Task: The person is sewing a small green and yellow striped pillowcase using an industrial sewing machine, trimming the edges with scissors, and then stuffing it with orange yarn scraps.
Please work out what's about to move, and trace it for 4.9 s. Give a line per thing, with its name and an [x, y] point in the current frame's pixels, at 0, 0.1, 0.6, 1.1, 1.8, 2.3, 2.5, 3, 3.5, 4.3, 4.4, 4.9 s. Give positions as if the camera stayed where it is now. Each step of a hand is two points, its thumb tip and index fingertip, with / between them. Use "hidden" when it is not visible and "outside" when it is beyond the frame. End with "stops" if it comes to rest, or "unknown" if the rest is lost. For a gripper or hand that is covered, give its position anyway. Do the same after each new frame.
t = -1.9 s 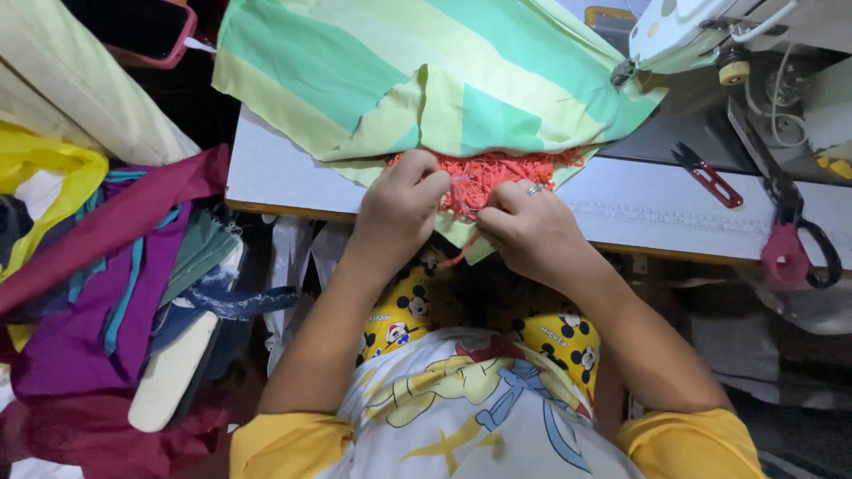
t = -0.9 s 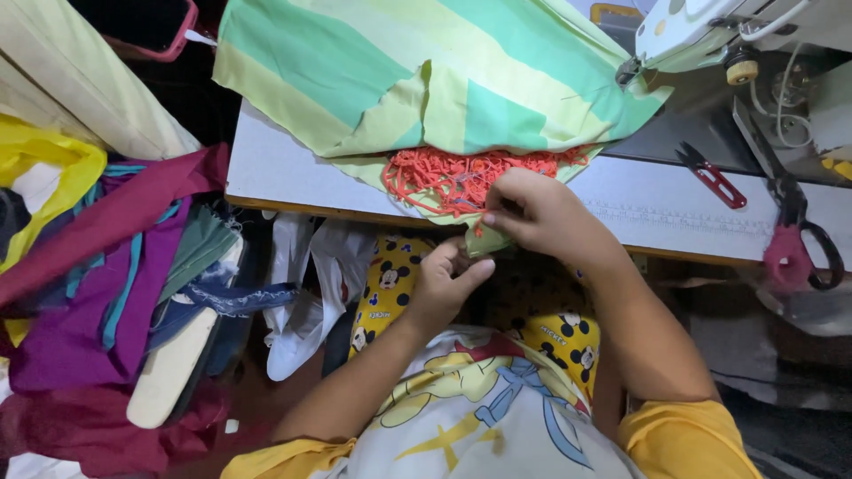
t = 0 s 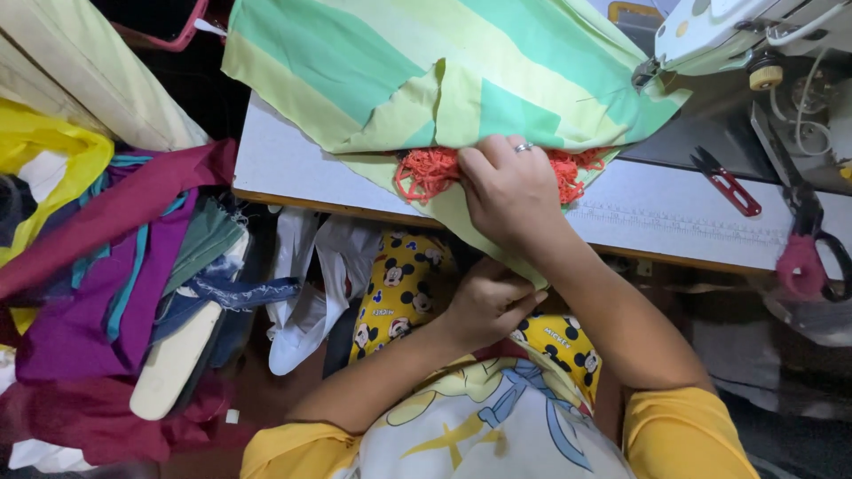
orange yarn scraps: [442, 173] [432, 175] [429, 165] [440, 166] [490, 181] [471, 177] [477, 179] [465, 172] [482, 179] [481, 181] [486, 180] [491, 179]
left hand: [544, 291]/[528, 304] [545, 290]/[525, 299] [538, 294]/[526, 302] [537, 286]/[515, 295] [530, 283]/[507, 292] [531, 287]/[507, 296] [529, 287]/[504, 295] [532, 284]/[504, 295] [530, 290]/[508, 297] [527, 286]/[504, 296] [528, 286]/[505, 295] [527, 288]/[511, 300]
right hand: [462, 171]/[466, 164] [448, 172]/[437, 162] [439, 181]/[454, 191] [469, 184]/[463, 176] [570, 188]/[564, 158] [509, 164]/[520, 167] [522, 177]/[516, 165] [498, 184]/[504, 186] [542, 197]/[538, 177] [548, 161]/[523, 162] [587, 155]/[553, 152] [607, 178]/[579, 170]

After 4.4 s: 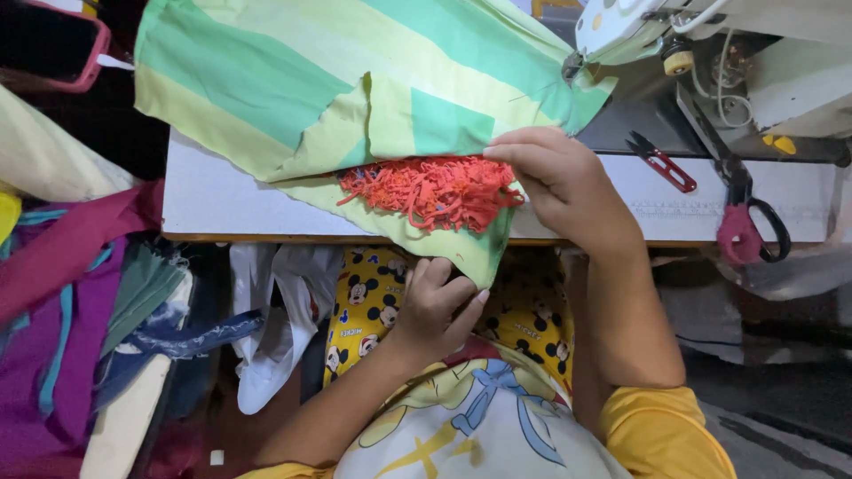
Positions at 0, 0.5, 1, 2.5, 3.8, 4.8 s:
green and yellow striped pillowcase: [370, 96] [374, 95] [375, 91] [379, 115] [383, 75] [397, 68]
left hand: [484, 292]/[463, 304] [482, 295]/[469, 309] [477, 306]/[461, 320] [476, 302]/[477, 310] [560, 104]/[561, 68] [504, 282]/[508, 206]
right hand: [519, 158]/[485, 159] [544, 177]/[515, 172] [510, 197]/[513, 195] [483, 275]/[473, 255] [508, 259]/[495, 255] [491, 244]/[484, 237]

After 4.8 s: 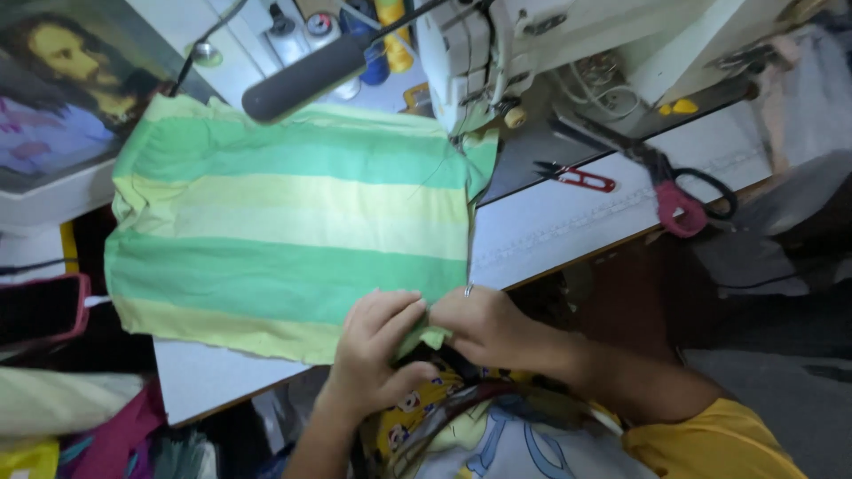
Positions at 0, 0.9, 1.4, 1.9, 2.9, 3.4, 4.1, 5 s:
green and yellow striped pillowcase: [293, 226] [288, 226] [274, 229] stops
red thread snips: [578, 177] [578, 177] [578, 177] [578, 177] [578, 177] [578, 177] [578, 177] [554, 177]
left hand: [441, 375]/[424, 302] [355, 147]/[346, 135] [393, 107]/[388, 97] [441, 141]/[445, 136] [514, 208]/[540, 186] [534, 206]/[538, 207] [516, 201]/[528, 180] [471, 178]/[472, 181]
right hand: [437, 329]/[427, 325] [420, 320]/[399, 291] [488, 158]/[491, 137] [462, 174]/[470, 175] [553, 218]/[553, 221] [550, 201]/[549, 212] [550, 188]/[546, 200] [563, 192]/[563, 172]

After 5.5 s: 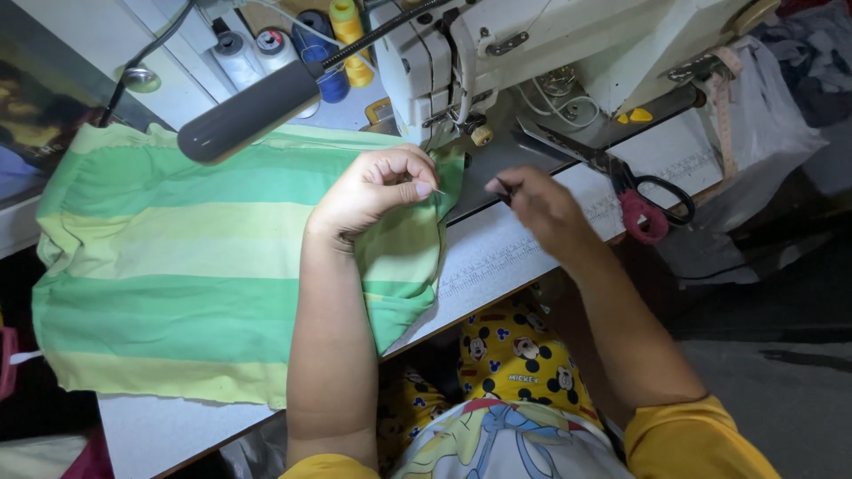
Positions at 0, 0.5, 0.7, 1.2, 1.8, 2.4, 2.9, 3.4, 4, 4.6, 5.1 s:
red thread snips: [506, 197] [462, 204] [472, 198] [468, 197] [496, 186] [550, 180] stops
left hand: [438, 191]/[439, 188] [440, 202]/[437, 198] [436, 200]/[435, 199] [427, 195]/[427, 195] [424, 194]/[424, 193] [409, 167]/[411, 176] stops
right hand: [518, 198]/[497, 190] [446, 186]/[443, 191] [452, 176]/[455, 186] [452, 194]/[452, 194] [479, 177]/[480, 187] [486, 155]/[491, 148] [435, 160]/[434, 159] stops

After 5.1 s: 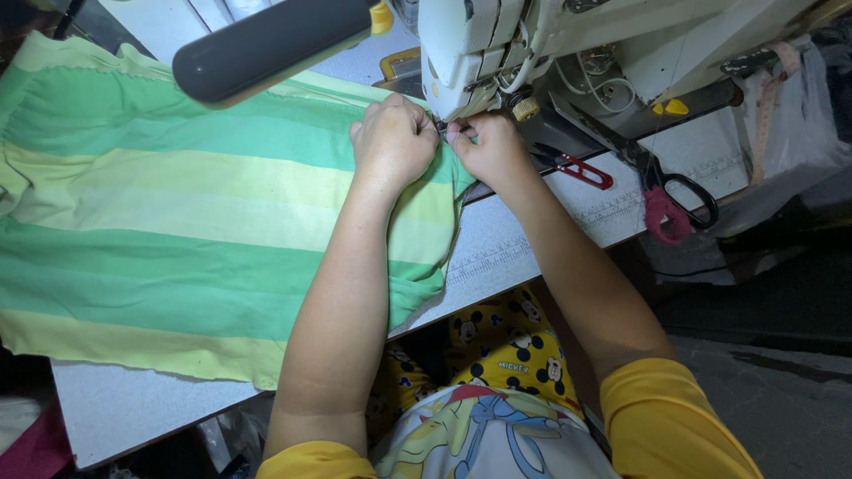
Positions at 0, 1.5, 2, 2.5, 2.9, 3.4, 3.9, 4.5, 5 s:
green and yellow striped pillowcase: [221, 210] [221, 210] [223, 215] [235, 215] [231, 223] [220, 227] [213, 224] stops
red thread snips: [576, 166] [576, 166] [576, 166] [576, 166] [576, 166] [568, 149] [510, 122] [454, 112] [656, 48]
left hand: [425, 132]/[426, 147] [421, 129]/[427, 128] [437, 143]/[417, 119] [452, 155]/[422, 116] [445, 195]/[428, 158] [431, 205]/[429, 170] [406, 188]/[403, 193] [400, 195]/[403, 199] [395, 202]/[397, 207]
right hand: [450, 134]/[452, 130] [540, 80]/[507, 85] [561, 63]/[559, 56] [536, 77]/[538, 86] [482, 198]/[469, 180] [564, 172]/[563, 144] [480, 174]/[475, 154] [454, 172]/[447, 167] [468, 172]/[446, 153]

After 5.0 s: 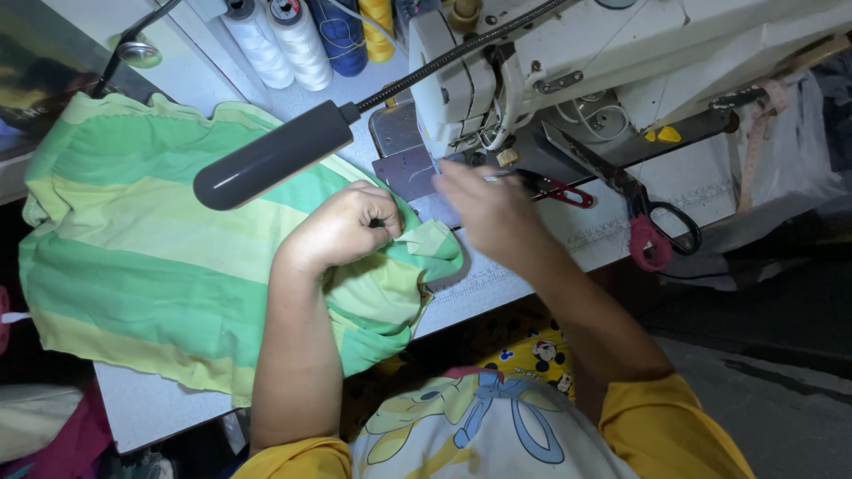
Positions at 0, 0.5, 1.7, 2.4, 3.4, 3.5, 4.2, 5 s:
green and yellow striped pillowcase: [226, 246] [225, 250] [226, 248] [226, 247] [231, 247] [231, 246] [232, 246] [253, 246]
left hand: [391, 234]/[393, 238] [392, 233]/[397, 237] [392, 232]/[397, 235] [391, 231]/[396, 234] [379, 236]/[387, 236] [381, 236]/[387, 237] [392, 219]/[398, 222] [364, 168]/[357, 138]
right hand: [461, 203]/[441, 186] [505, 183]/[504, 172] [547, 210]/[542, 200] [461, 189]/[452, 173] [423, 212]/[417, 200] [405, 214]/[401, 203] [422, 198]/[413, 196] [479, 216]/[452, 189]

